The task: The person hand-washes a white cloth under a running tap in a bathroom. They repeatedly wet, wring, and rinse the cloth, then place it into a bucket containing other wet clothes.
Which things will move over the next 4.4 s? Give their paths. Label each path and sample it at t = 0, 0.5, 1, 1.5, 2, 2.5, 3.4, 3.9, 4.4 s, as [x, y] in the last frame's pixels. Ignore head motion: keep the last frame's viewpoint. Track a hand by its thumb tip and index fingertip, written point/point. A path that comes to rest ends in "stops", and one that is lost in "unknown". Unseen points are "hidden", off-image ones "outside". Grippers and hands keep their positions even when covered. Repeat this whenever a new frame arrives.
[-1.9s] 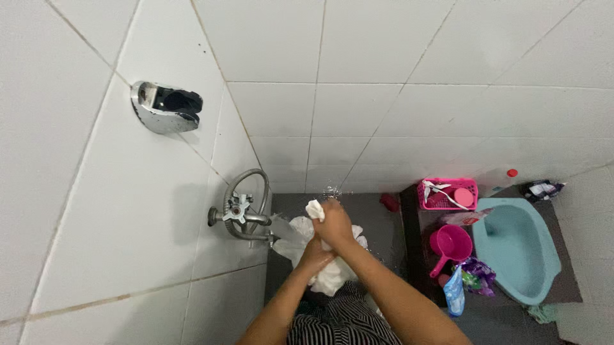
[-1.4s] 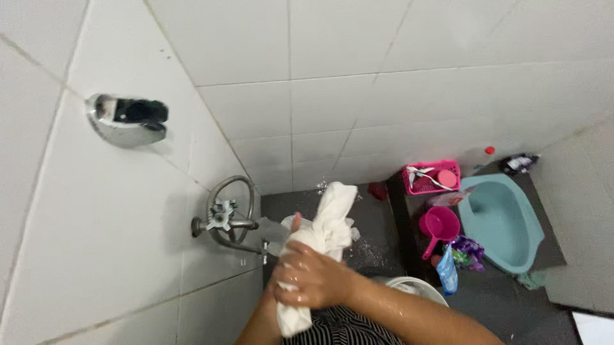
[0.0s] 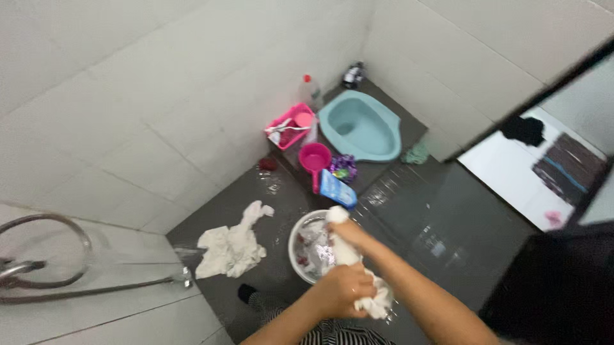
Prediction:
white cloth: [355, 264] [406, 261] [319, 223] [261, 265] [235, 259] [221, 290] [240, 265] [251, 255] [199, 247]
left hand: [366, 313]/[366, 299] [405, 253]/[404, 238] [317, 217]/[304, 210] [252, 255]/[238, 256] [251, 262]/[237, 257] [225, 296]/[214, 286] [234, 280]/[223, 245] [206, 233]/[204, 229] [214, 237]/[217, 211]
right hand: [326, 226]/[326, 230] [444, 272]/[430, 271] [445, 330]/[446, 341] [347, 237]/[349, 233] [232, 276]/[237, 240] [222, 305]/[216, 275] [255, 278]/[262, 252] [320, 250]/[326, 245] [233, 245]/[228, 218]

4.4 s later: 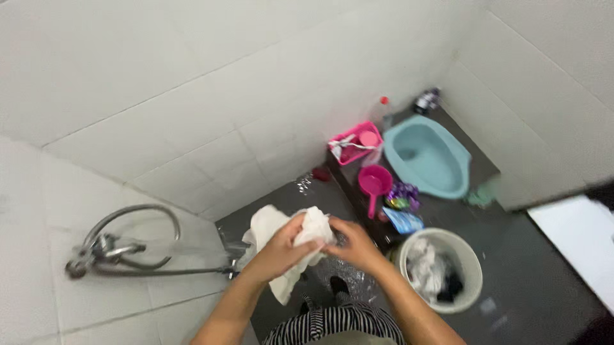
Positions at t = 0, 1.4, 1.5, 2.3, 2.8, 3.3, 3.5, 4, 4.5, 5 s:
white cloth: [297, 244] [210, 243] [205, 233] [201, 223] [198, 231] [235, 243] [228, 214] [228, 241] [216, 230] [193, 248]
left hand: [322, 242]/[323, 215] [184, 257]/[197, 256] [202, 250]/[202, 248] [183, 234]/[192, 227] [202, 240]/[207, 227] [202, 262]/[202, 268] [205, 260]/[204, 263] [222, 243]/[216, 228] [189, 250]/[209, 239] [162, 264]/[171, 238]
right hand: [325, 250]/[324, 222] [202, 222]/[209, 231] [192, 227]/[203, 233] [206, 206]/[206, 195] [188, 252]/[191, 255] [217, 201]/[221, 207] [234, 168]/[233, 173] [203, 212]/[211, 222] [244, 174]/[241, 177] [205, 256]/[205, 248]

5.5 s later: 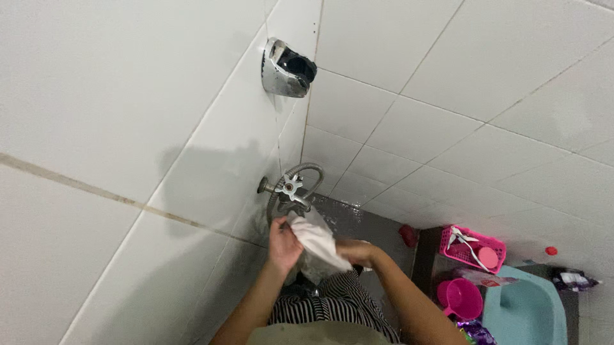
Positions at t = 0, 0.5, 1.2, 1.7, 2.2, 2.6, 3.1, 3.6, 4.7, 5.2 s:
white cloth: [317, 243] [338, 226] [360, 244] [349, 249] [381, 235] [332, 230] [364, 229] [354, 250] [330, 243] [346, 237]
left hand: [284, 217]/[294, 218] [307, 221]/[320, 222] [344, 249]/[345, 241] [361, 234]/[356, 228] [338, 243]/[341, 228] [357, 249]/[363, 226] [355, 252]/[349, 232] [336, 221]/[347, 220] [352, 244]/[356, 241] [316, 238]/[320, 239]
right hand: [329, 254]/[325, 247] [362, 234]/[379, 209] [379, 217]/[366, 216] [352, 263]/[366, 239] [416, 237]/[427, 224] [341, 249]/[334, 244] [364, 228]/[360, 224] [365, 235]/[357, 232] [333, 253]/[330, 253] [367, 234]/[391, 216]

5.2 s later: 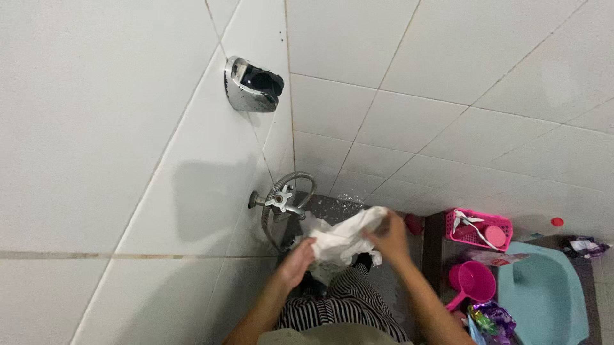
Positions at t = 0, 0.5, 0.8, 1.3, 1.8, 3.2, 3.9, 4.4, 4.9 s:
white cloth: [343, 238] [340, 234] [367, 245] [359, 249] [349, 241] [322, 234] [319, 224] [310, 234] [318, 233]
left hand: [314, 243]/[319, 243] [329, 248]/[319, 223] [334, 260]/[332, 236] [325, 248]/[336, 255] [342, 240]/[354, 241] [278, 253]/[279, 251] [309, 213]/[304, 210] [291, 229]/[295, 231] [291, 234]/[308, 246]
right hand: [363, 232]/[385, 210] [358, 240]/[351, 223] [403, 226]/[404, 217] [382, 223]/[394, 231] [350, 244]/[359, 248] [359, 198]/[356, 191] [310, 218]/[310, 209] [306, 215]/[303, 206] [310, 237]/[305, 222]

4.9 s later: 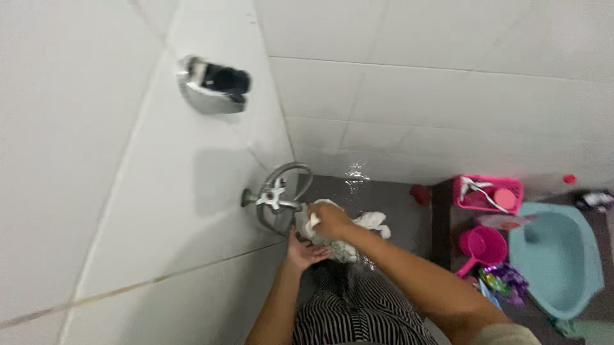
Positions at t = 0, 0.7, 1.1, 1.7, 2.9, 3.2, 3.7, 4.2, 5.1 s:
white cloth: [322, 225] [435, 266] [468, 310] [468, 331] [498, 330] [470, 344] [524, 330] outside outside
left hand: [294, 226]/[312, 235] [430, 262]/[440, 266] [488, 321]/[485, 304] outside/[480, 325] [495, 340]/[483, 339] outside/[478, 328] outside/[502, 319] [485, 283]/[483, 269] [604, 326]/[607, 325]
right hand: [314, 230]/[307, 215] [438, 281]/[448, 278] [501, 306]/[463, 291] [483, 292]/[488, 279] [587, 341]/[525, 291] [490, 331]/[504, 325] [564, 342]/[527, 319] outside outside

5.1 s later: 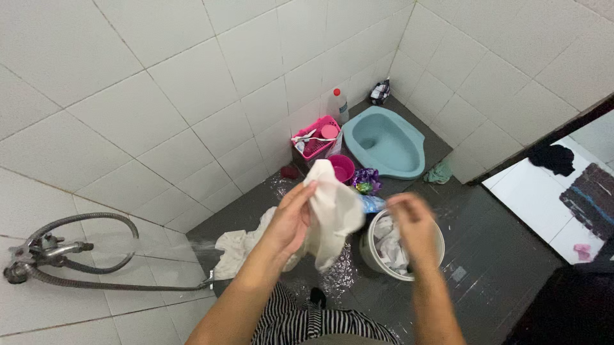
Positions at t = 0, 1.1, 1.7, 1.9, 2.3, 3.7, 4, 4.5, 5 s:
white cloth: [329, 213] [270, 212] [226, 256] [224, 255] [211, 272] [179, 278] [196, 268] [264, 220] [300, 236]
left hand: [310, 186]/[323, 182] [156, 208]/[163, 201] [110, 270]/[115, 272] [137, 287]/[140, 291] [193, 280]/[181, 275] [179, 295]/[210, 282] [190, 259]/[214, 249] [253, 228]/[278, 228] [297, 220]/[309, 223]
right hand: [393, 208]/[390, 209] [372, 219]/[381, 210] [314, 227]/[315, 215] [281, 207]/[279, 203] [191, 279]/[188, 270] [175, 274]/[173, 265] [192, 309]/[192, 297] [261, 197]/[254, 207] [300, 216]/[301, 215]

